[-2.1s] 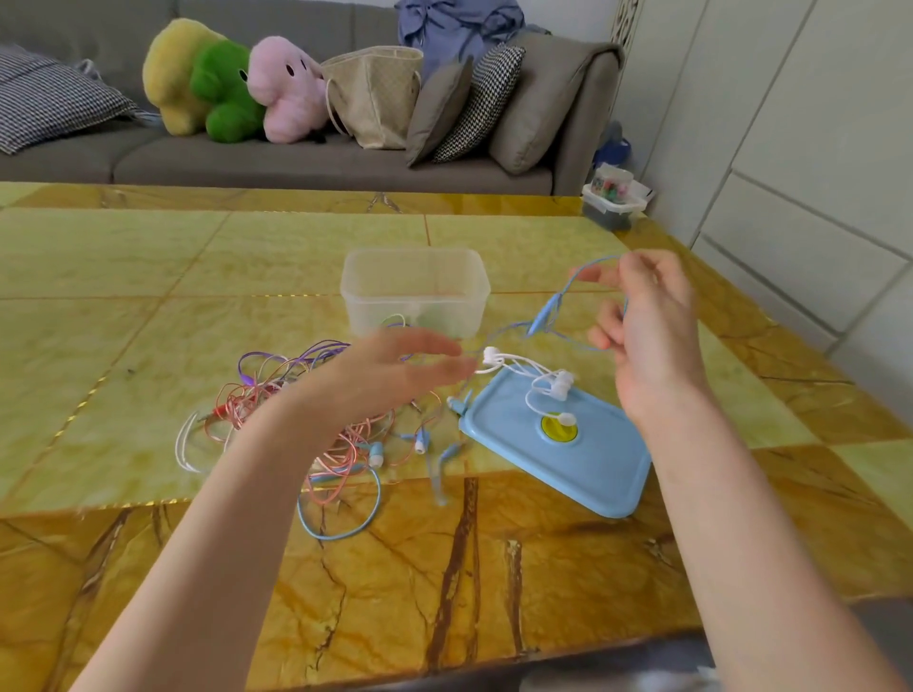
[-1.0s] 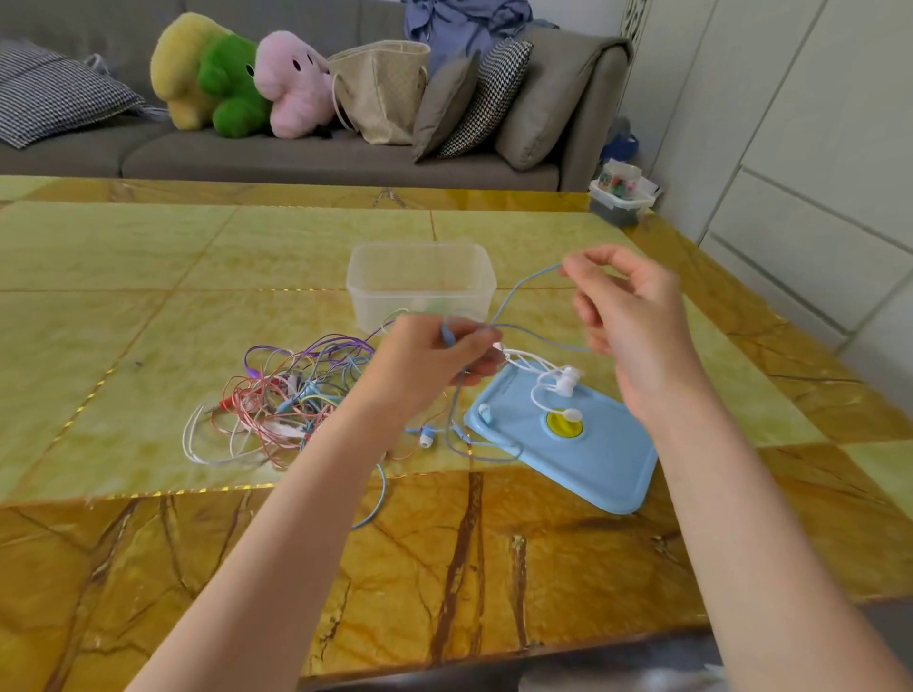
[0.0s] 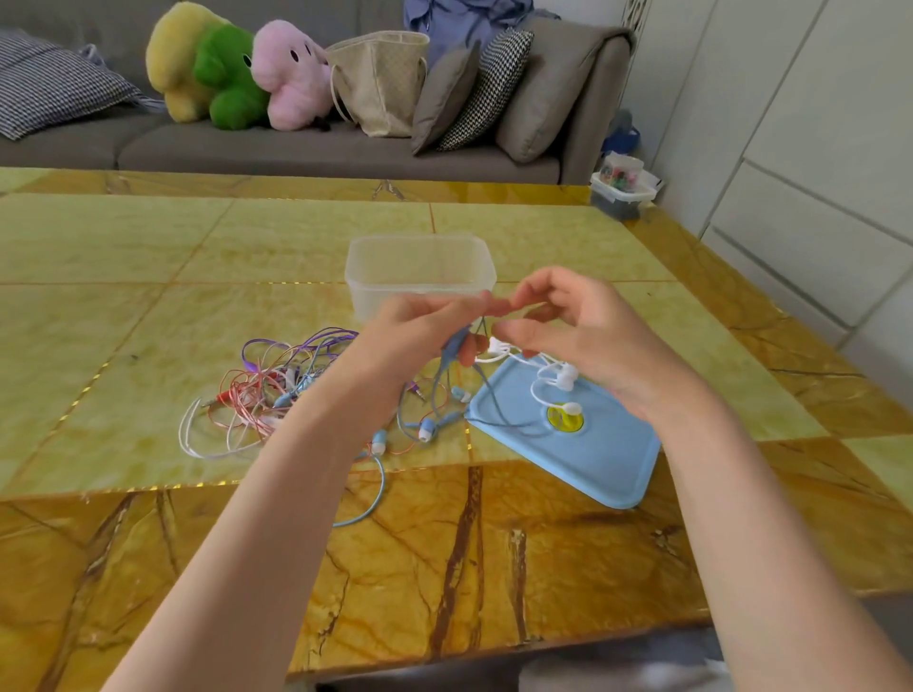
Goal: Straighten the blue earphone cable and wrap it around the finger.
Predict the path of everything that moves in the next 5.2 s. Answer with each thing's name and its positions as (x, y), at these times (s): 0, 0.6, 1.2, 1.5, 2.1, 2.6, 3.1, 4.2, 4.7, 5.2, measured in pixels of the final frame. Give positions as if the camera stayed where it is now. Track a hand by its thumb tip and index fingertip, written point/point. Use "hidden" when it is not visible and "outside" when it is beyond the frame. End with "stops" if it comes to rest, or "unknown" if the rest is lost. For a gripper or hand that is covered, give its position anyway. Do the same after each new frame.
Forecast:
light blue earphones: (456, 345) (484, 348) (495, 353) (480, 319) (509, 328) (488, 305) (464, 306) (573, 225) (566, 252) (534, 292)
left hand: (484, 293)/(509, 315) (499, 320)/(512, 313) (494, 323)/(502, 332) (483, 319)/(485, 314) (494, 340)/(491, 326) (463, 289)/(474, 306) (429, 253)/(436, 283) (452, 260)/(469, 266) (414, 303)/(398, 319) (337, 205)/(336, 262)
right hand: (491, 327)/(503, 311) (491, 313)/(508, 287) (489, 322)/(496, 321) (502, 298)/(510, 309) (540, 275)/(548, 289) (547, 317)/(522, 266) (484, 341)/(484, 341) (603, 206)/(605, 217) (654, 190)/(654, 207) (646, 221)/(592, 268)

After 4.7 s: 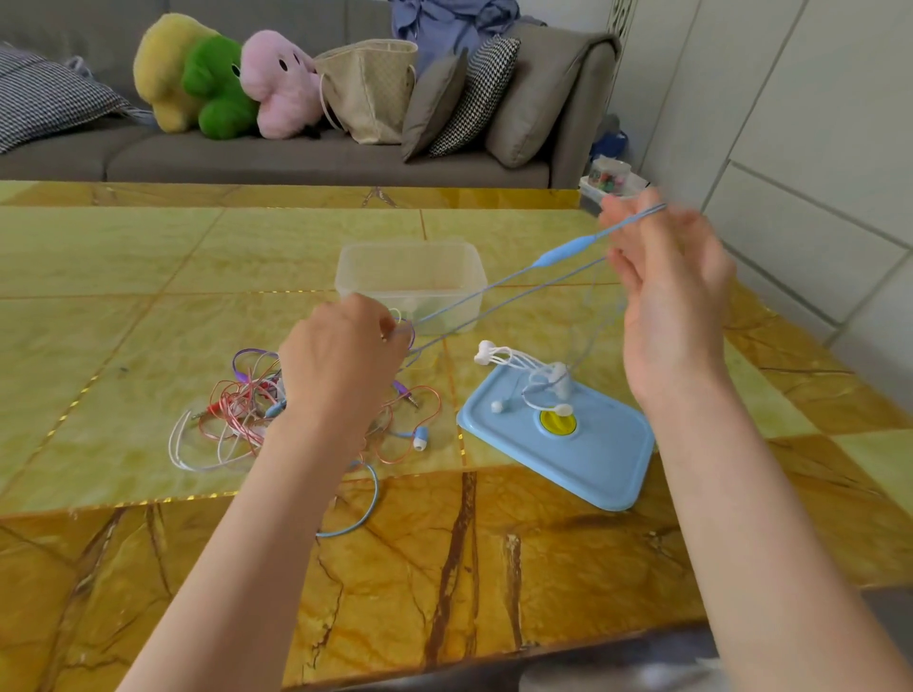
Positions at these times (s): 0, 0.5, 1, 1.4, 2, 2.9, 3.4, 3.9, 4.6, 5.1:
light blue earphones: (553, 257) (523, 297) (513, 256) (536, 326) (532, 285) (506, 336) (474, 334) (502, 341) (503, 324) (494, 336)
left hand: (405, 310)/(388, 326) (324, 214)/(324, 271) (370, 218)/(409, 243) (521, 361)/(528, 372) (387, 276)/(415, 278) (511, 312)/(508, 320) (463, 285)/(478, 300) (508, 322)/(497, 301) (492, 306)/(473, 290) (490, 318)/(497, 317)
right hand: (638, 194)/(638, 211) (632, 224)/(579, 271) (589, 234)/(520, 299) (557, 235)/(525, 289) (671, 247)/(619, 260) (503, 302)/(498, 293) (489, 335)/(485, 323) (498, 319)/(508, 321) (508, 296)/(529, 313) (488, 308)/(495, 319)

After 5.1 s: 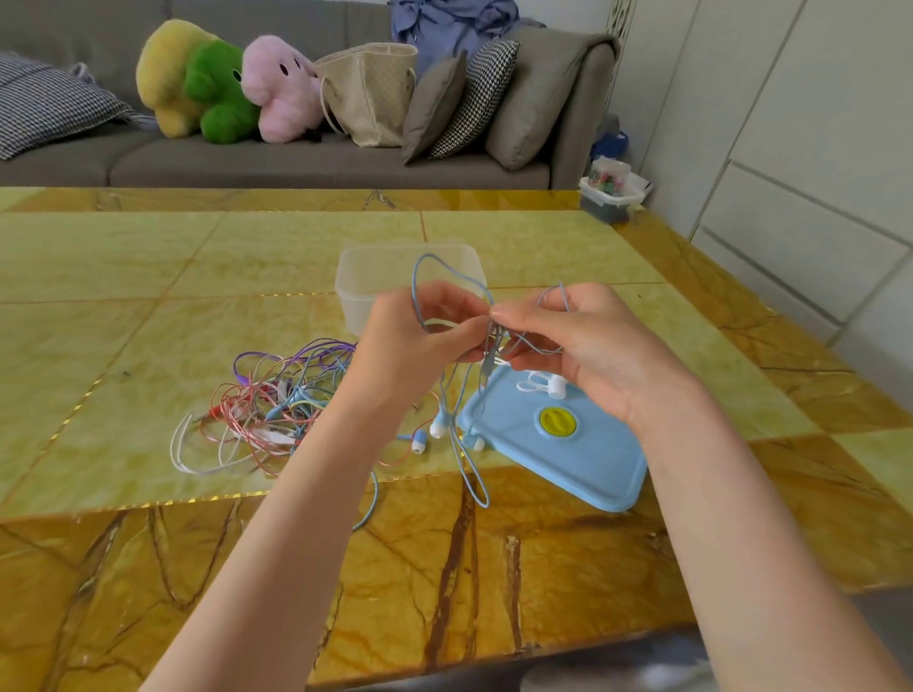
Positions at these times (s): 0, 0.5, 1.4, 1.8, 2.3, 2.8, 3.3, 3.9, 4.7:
light blue earphones: (492, 338) (508, 334) (490, 306) (483, 312) (485, 310) (505, 301) (494, 327) (489, 327) (493, 311)
left hand: (488, 320)/(495, 319) (505, 317)/(501, 317) (482, 309)/(485, 307) (481, 317)/(478, 313) (474, 303)/(481, 306) (502, 310)/(504, 304) (488, 309)/(488, 293) (480, 316)/(486, 321) (444, 280)/(439, 300)
right hand: (486, 310)/(492, 321) (513, 293)/(518, 307) (502, 299)/(509, 300) (490, 311)/(501, 288) (517, 276)/(526, 275) (505, 283)/(489, 286) (488, 323)/(492, 317) (496, 317)/(490, 313) (493, 302)/(501, 302)

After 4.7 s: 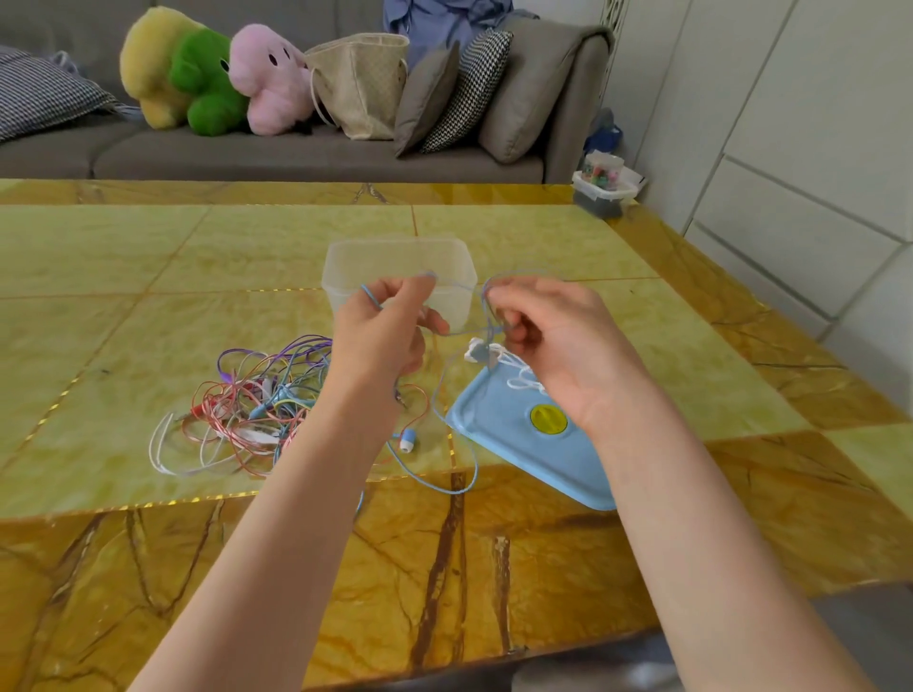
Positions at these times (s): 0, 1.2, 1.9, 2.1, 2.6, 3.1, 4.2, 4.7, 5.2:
light blue earphones: (482, 307) (465, 340) (483, 303) (487, 287) (493, 302) (402, 299) (499, 294) (502, 311) (482, 292)
left hand: (432, 275)/(426, 295) (436, 278)/(464, 346) (474, 274)/(498, 273) (478, 263)/(495, 269) (479, 268)/(468, 323) (417, 252)/(421, 291) (440, 283)/(455, 310) (488, 294)/(491, 329) (497, 295)/(506, 258)
right hand: (482, 298)/(490, 298) (530, 262)/(506, 270) (492, 311)/(480, 261) (558, 253)/(546, 255) (458, 316)/(453, 291) (494, 361)/(511, 296) (536, 294)/(531, 295) (493, 310)/(482, 311) (474, 306)/(470, 308)

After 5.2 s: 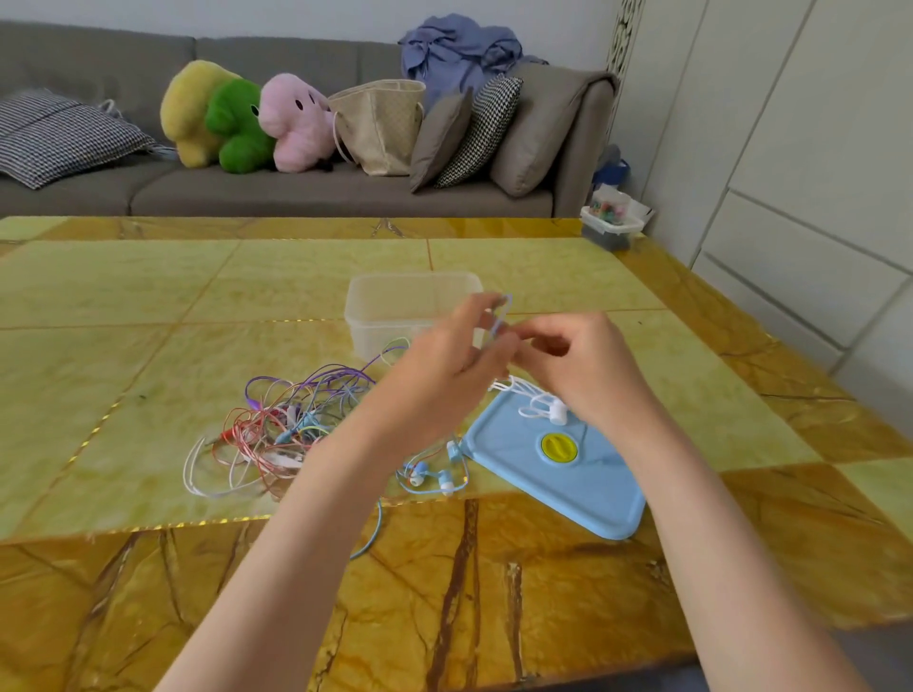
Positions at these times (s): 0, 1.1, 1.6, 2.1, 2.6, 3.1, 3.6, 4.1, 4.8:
light blue earphones: (495, 328) (504, 356) (488, 352) (438, 424) (458, 412) (522, 391) (475, 368) (449, 323) (461, 394)
left hand: (509, 331)/(517, 297) (505, 337)/(522, 376) (487, 328)/(511, 380) (422, 299)/(434, 312) (454, 305)/(460, 320) (517, 386)/(530, 416) (464, 346)/(489, 353) (420, 305)/(448, 297) (473, 375)/(499, 388)
right hand: (487, 340)/(484, 343) (522, 350)/(524, 347) (505, 344)/(511, 343) (496, 358)/(485, 391) (459, 409)/(520, 422) (520, 341)/(553, 371) (507, 355)/(460, 333) (525, 350)/(506, 388) (526, 347)/(571, 375)

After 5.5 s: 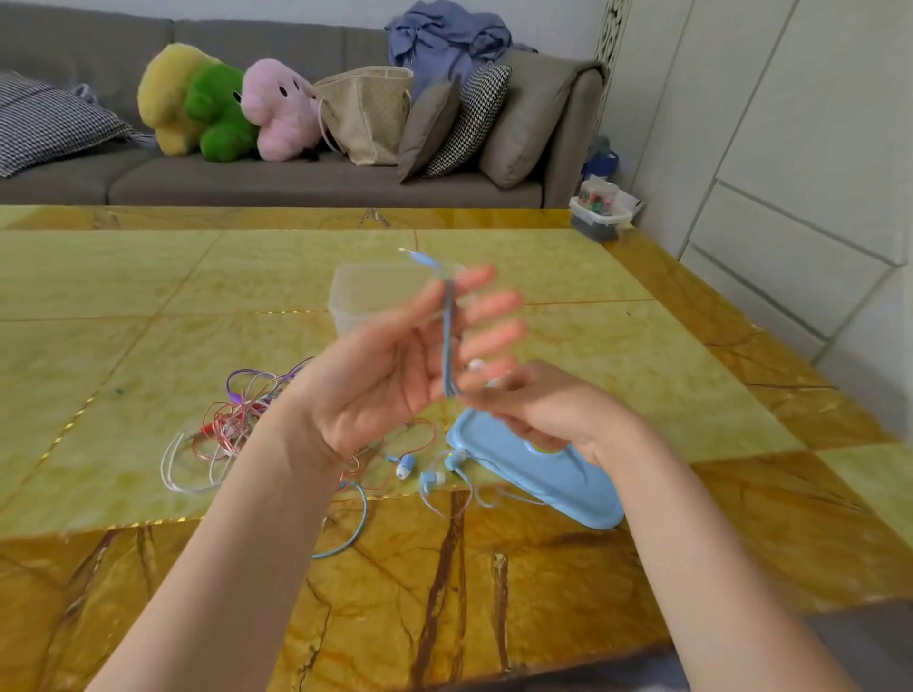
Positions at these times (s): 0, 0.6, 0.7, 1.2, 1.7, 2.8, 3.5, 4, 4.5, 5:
light blue earphones: (448, 342) (446, 349) (440, 337) (426, 339) (485, 415) (420, 337) (462, 382) (440, 362) (454, 373) (488, 371)
left hand: (448, 292)/(504, 287) (424, 320)/(449, 319) (404, 299)/(432, 293) (415, 272)/(467, 252) (495, 394)/(531, 407) (422, 304)/(463, 300) (470, 341)/(497, 359) (454, 327)/(491, 335) (475, 346)/(489, 374) (473, 353)/(483, 386)
right hand: (463, 404)/(498, 425) (470, 370)/(441, 399) (465, 379)/(441, 404) (443, 387)/(483, 445) (503, 349)/(535, 372) (461, 373)/(523, 398) (476, 357)/(483, 359) (500, 326)/(478, 313) (465, 363)/(464, 348) (501, 347)/(494, 343)

